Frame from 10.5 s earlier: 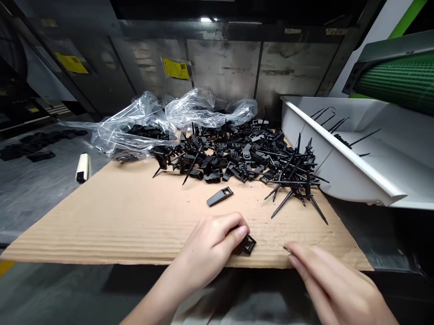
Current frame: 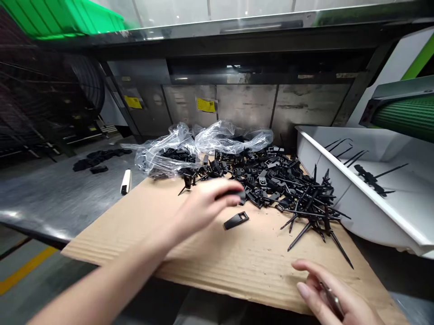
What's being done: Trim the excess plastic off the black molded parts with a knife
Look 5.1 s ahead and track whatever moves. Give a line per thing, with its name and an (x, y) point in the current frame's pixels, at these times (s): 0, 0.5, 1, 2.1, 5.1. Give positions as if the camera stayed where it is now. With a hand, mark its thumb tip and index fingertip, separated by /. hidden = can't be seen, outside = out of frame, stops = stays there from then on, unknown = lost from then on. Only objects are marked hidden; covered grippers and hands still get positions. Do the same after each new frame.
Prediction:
metal craft knife: hidden hidden (233, 320) (182, 271) (284, 267)
black molded plastic clip: (236, 220) (236, 220) (236, 220) (236, 220) (268, 279)
left hand: (242, 199)/(249, 193) (226, 101)/(226, 100) (141, 112)/(149, 106) (158, 122)/(161, 120) (260, 278)/(261, 297)

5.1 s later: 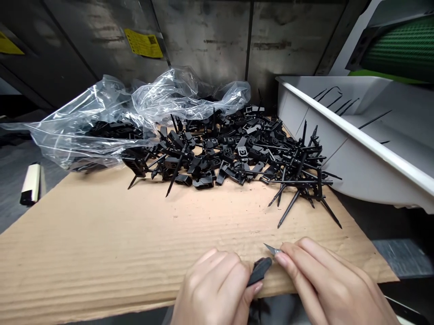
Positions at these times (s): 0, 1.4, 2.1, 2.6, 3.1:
metal craft knife: (275, 251) (277, 264) hidden hidden (302, 283)
black molded plastic clip: (258, 271) (255, 263) (255, 263) (284, 290) (249, 261)
left hand: (249, 277)/(252, 295) (246, 253)/(247, 275) (246, 255)/(248, 276) (268, 281)/(271, 264) (255, 263)/(264, 272)
right hand: (291, 265)/(282, 270) (316, 286)/(282, 261) (321, 288)/(283, 266) unknown

